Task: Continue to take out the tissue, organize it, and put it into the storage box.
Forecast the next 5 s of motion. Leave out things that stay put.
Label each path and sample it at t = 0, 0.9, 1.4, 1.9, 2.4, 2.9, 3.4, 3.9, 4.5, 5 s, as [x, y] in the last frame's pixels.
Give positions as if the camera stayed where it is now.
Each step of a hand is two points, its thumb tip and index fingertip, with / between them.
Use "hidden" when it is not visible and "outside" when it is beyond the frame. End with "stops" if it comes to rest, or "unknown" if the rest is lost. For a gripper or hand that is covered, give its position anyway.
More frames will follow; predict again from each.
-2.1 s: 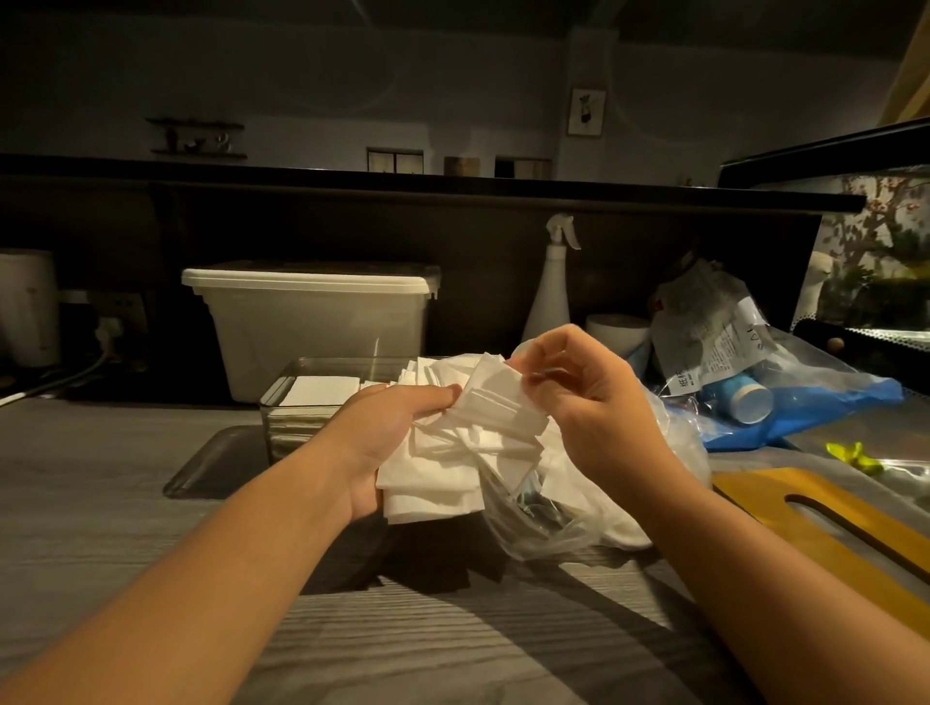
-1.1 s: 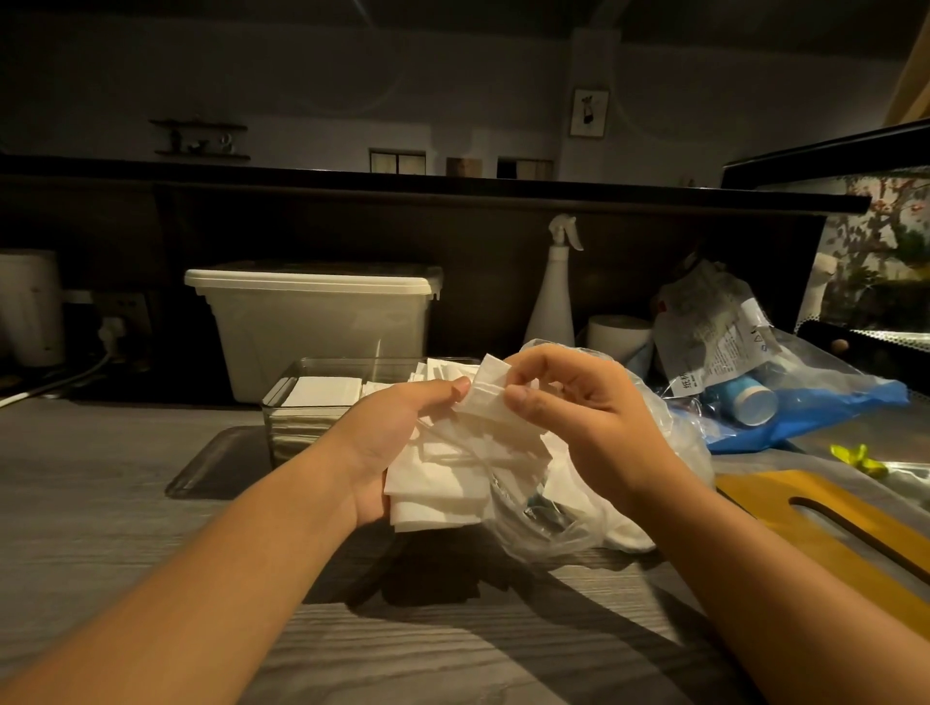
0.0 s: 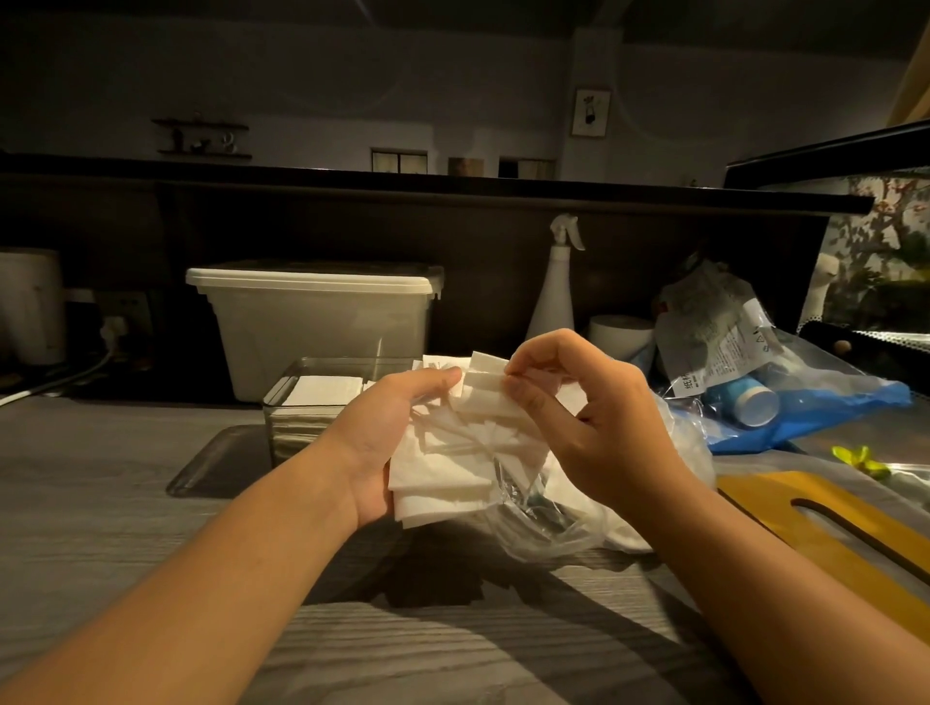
stack of folded white tissues: [462, 440] [465, 431] [432, 407] [434, 412] [475, 456] [475, 464] [469, 442] [476, 447] [469, 453] [464, 446]
left hand: [463, 379]/[481, 390] [469, 375]/[487, 386] [445, 375]/[430, 346] [451, 381]/[430, 348] [485, 419]/[505, 416] [499, 399]/[525, 416] [474, 397]/[481, 387] [471, 389]/[479, 389] [495, 402]/[490, 392] [488, 399]/[486, 384]
right hand: [505, 382]/[510, 366] [573, 333]/[568, 330] [556, 354]/[546, 351] [540, 359]/[525, 361] [528, 367]/[510, 357] [528, 365]/[515, 353] [543, 355]/[529, 362] [530, 365]/[530, 366] [505, 382]/[513, 367] [503, 389]/[518, 378]

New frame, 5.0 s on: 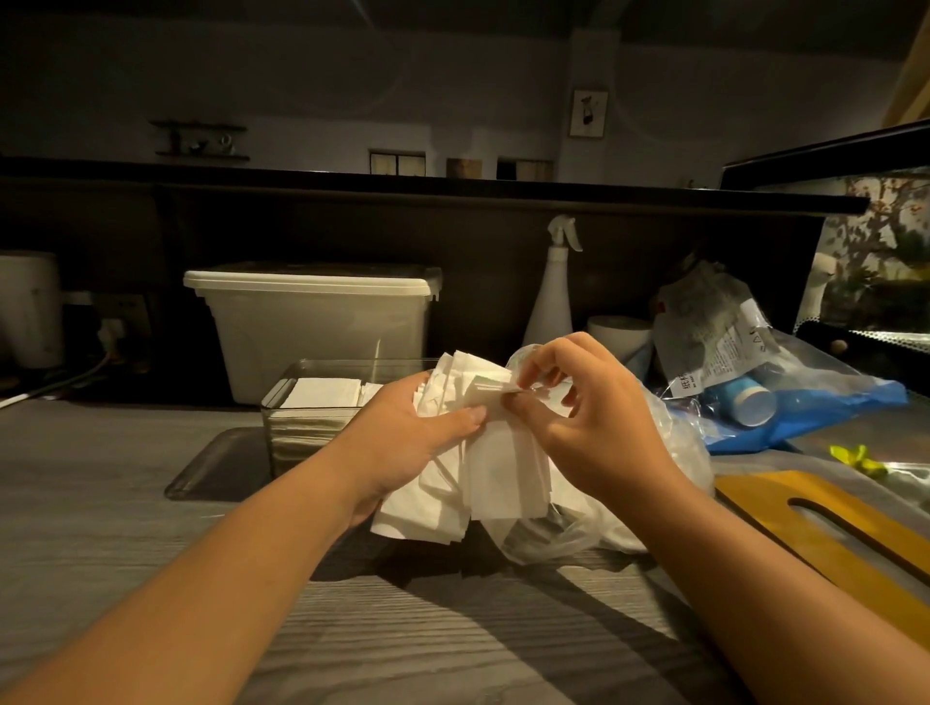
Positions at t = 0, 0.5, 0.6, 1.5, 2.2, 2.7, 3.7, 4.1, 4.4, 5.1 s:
stack of folded white tissues: [462, 448] [455, 421] [472, 431] [472, 426] [465, 441] [466, 439] [475, 414] [469, 435] stops
left hand: [486, 400]/[484, 385] [448, 369]/[447, 356] [465, 382]/[461, 369] [466, 408]/[464, 372] [490, 430]/[490, 389] [468, 377]/[484, 380] [430, 351]/[452, 358] [410, 336]/[478, 357] [492, 438]/[487, 369] [479, 448]/[488, 378]
right hand: [500, 390]/[515, 380] [544, 378]/[542, 372] [522, 383]/[517, 375] [530, 369]/[537, 365] [476, 409]/[491, 356] [485, 411]/[490, 398] [537, 375]/[546, 362] [477, 407]/[485, 385] [481, 397]/[493, 374] [480, 425]/[490, 395]

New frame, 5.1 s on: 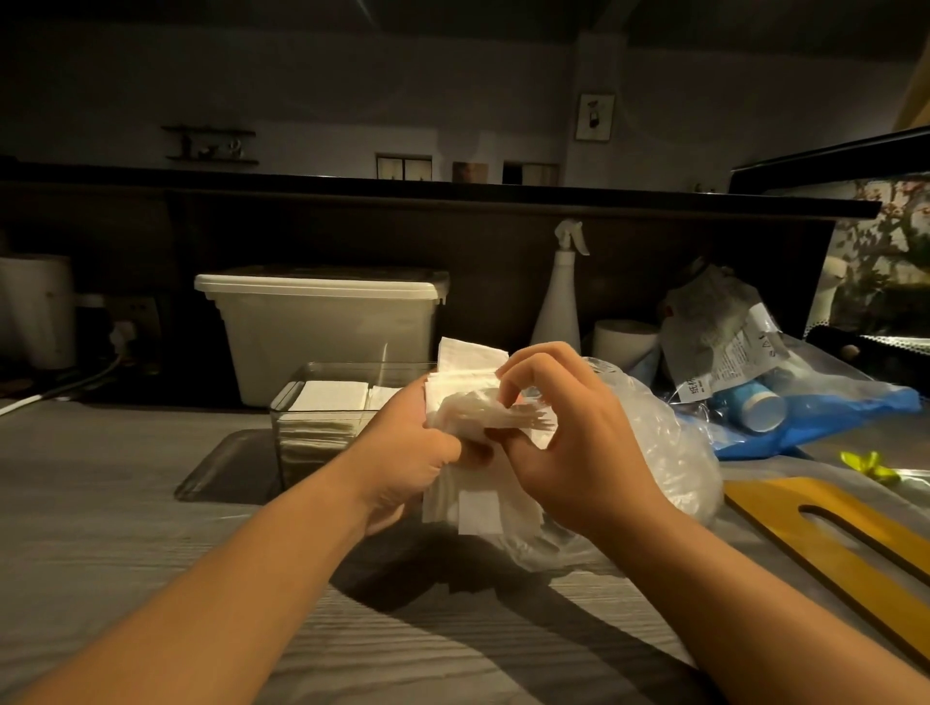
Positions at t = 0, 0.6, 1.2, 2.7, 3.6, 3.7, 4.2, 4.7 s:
stack of folded white tissues: [477, 433] [481, 437] [481, 456] [482, 427] [376, 527] [383, 518] stops
left hand: [486, 452]/[496, 382] [446, 384]/[486, 383] [454, 356]/[509, 379] [477, 448]/[485, 406] [348, 541]/[357, 427] [353, 531]/[351, 430] [349, 525]/[353, 437] [359, 534]/[358, 434]
right hand: [488, 429]/[498, 399] [502, 416]/[505, 393] [481, 448]/[480, 363] [501, 434]/[513, 375] [391, 543]/[405, 446] [418, 538]/[425, 453] [429, 529]/[413, 455] [412, 544]/[416, 444]

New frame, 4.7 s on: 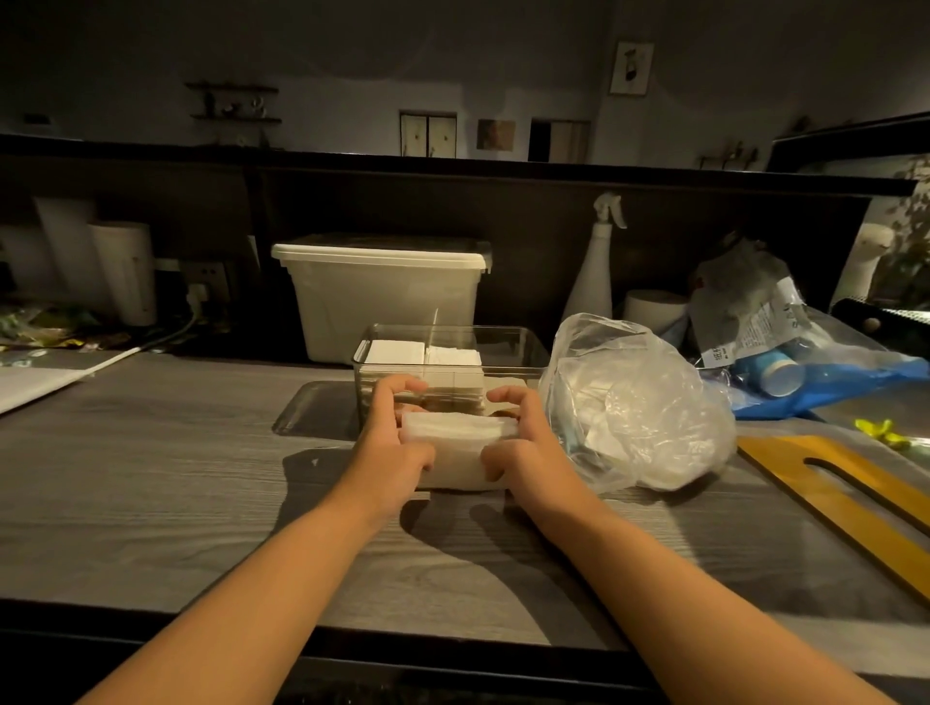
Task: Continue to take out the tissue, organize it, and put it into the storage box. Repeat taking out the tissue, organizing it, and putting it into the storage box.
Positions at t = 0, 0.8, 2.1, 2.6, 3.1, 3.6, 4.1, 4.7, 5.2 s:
stack of folded white tissues: [458, 451] [461, 444] [496, 320] [508, 307] [509, 350] [505, 373] [507, 372] stops
left hand: [432, 462]/[432, 383] [430, 456]/[432, 383] [453, 327]/[430, 289] [489, 331]/[469, 288] [497, 357]/[487, 341] [494, 365]/[482, 366] [470, 347]/[479, 350] [489, 342]/[500, 344] [561, 355]/[573, 351]
right hand: [483, 467]/[480, 392] [499, 457]/[489, 400] [538, 326]/[533, 302] [531, 279]/[529, 260] [506, 327]/[489, 317] [503, 362]/[488, 356] [500, 382]/[491, 362] [500, 358]/[497, 343] [582, 348]/[573, 349]

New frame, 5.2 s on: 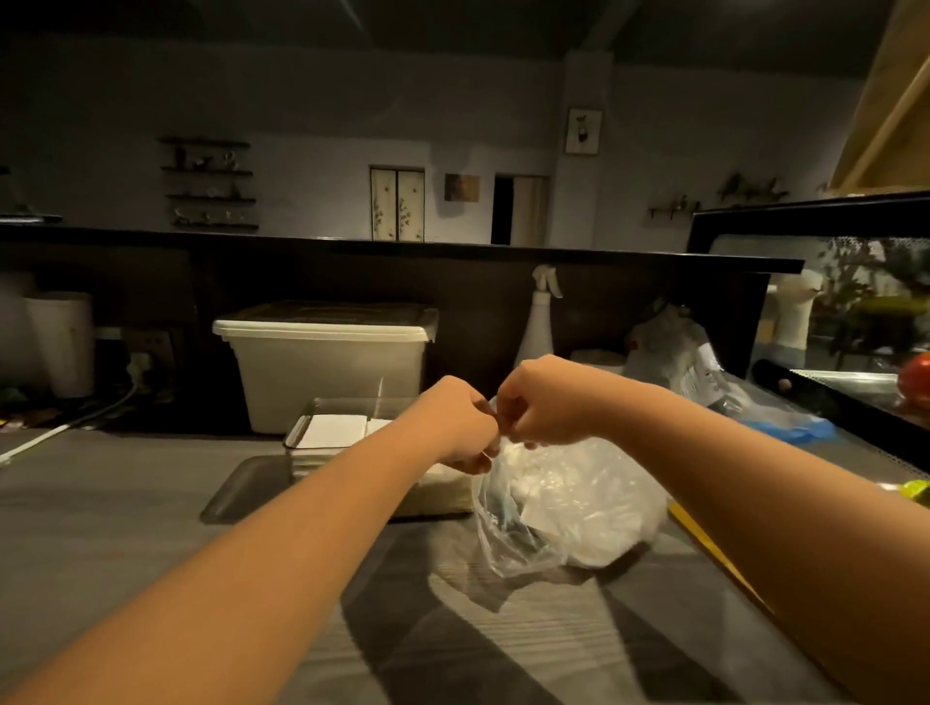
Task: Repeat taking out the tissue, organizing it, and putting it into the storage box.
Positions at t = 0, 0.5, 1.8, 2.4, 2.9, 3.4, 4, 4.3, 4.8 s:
loose bunch of white tissues: hidden hidden hidden hidden [550, 477] [558, 470] [557, 477] [561, 465] [571, 451]
left hand: [490, 437]/[501, 432] [529, 491]/[543, 453] [536, 518]/[537, 443] [535, 511]/[534, 442] [537, 511]/[533, 443] [535, 498]/[525, 434] [536, 498]/[529, 432] [537, 495]/[525, 426] [534, 485]/[521, 415]
right hand: [509, 429]/[501, 430] [536, 462]/[534, 454] [547, 494]/[546, 462] [572, 488]/[556, 457] [554, 477]/[550, 458] [569, 465]/[560, 465] [569, 482]/[551, 439] [577, 457]/[563, 453] [569, 453]/[570, 455]

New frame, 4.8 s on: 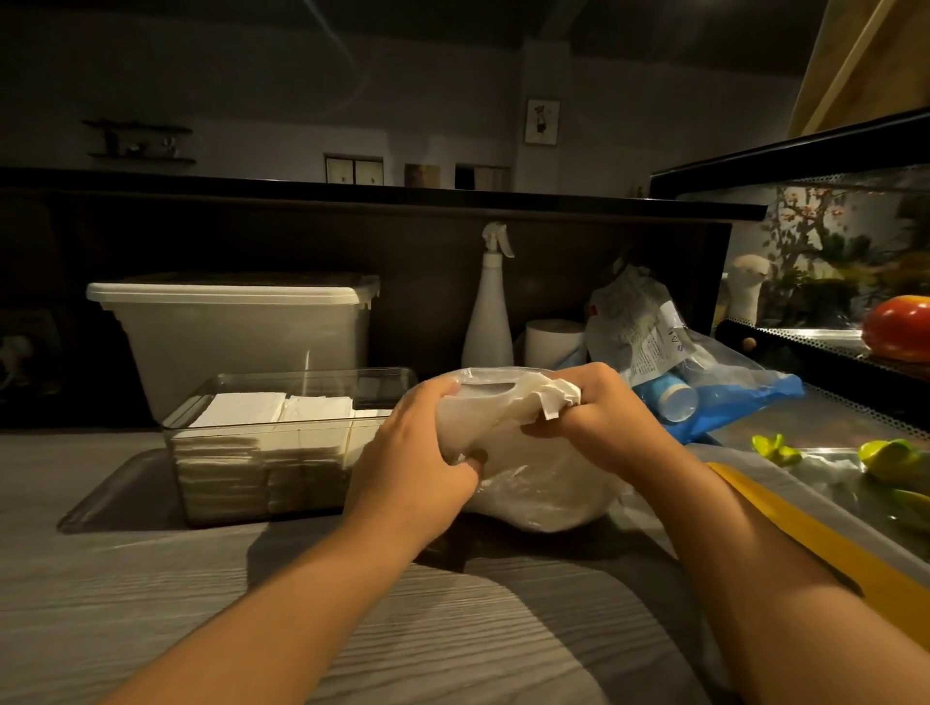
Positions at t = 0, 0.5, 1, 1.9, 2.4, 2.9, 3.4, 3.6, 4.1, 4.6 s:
clear plastic bag of tissues: [535, 465] [519, 466] [513, 481] [545, 523] stops
loose bunch of white tissues: [520, 414] [506, 387] [504, 361] [474, 360] [465, 409] [454, 427] [450, 444] [447, 440] [452, 435] [466, 412]
single folded white tissue: hidden hidden hidden hidden [469, 541] [477, 552] [471, 570] [458, 560] [425, 583] [425, 584]
left hand: [477, 457]/[460, 375] [468, 433]/[461, 384] [441, 391]/[431, 353] [374, 313]/[441, 308] [395, 395]/[440, 398] [426, 427]/[434, 400] [406, 424]/[407, 399] [397, 415]/[397, 395] [418, 421]/[418, 399] [412, 448]/[395, 405]
right hand: [517, 417]/[518, 418] [522, 392]/[521, 373] [526, 379]/[522, 350] [492, 366]/[481, 332] [479, 418]/[469, 384] [492, 415]/[486, 396] [475, 420]/[477, 395] [486, 414]/[486, 394] [495, 398]/[500, 381] [517, 353]/[498, 326]

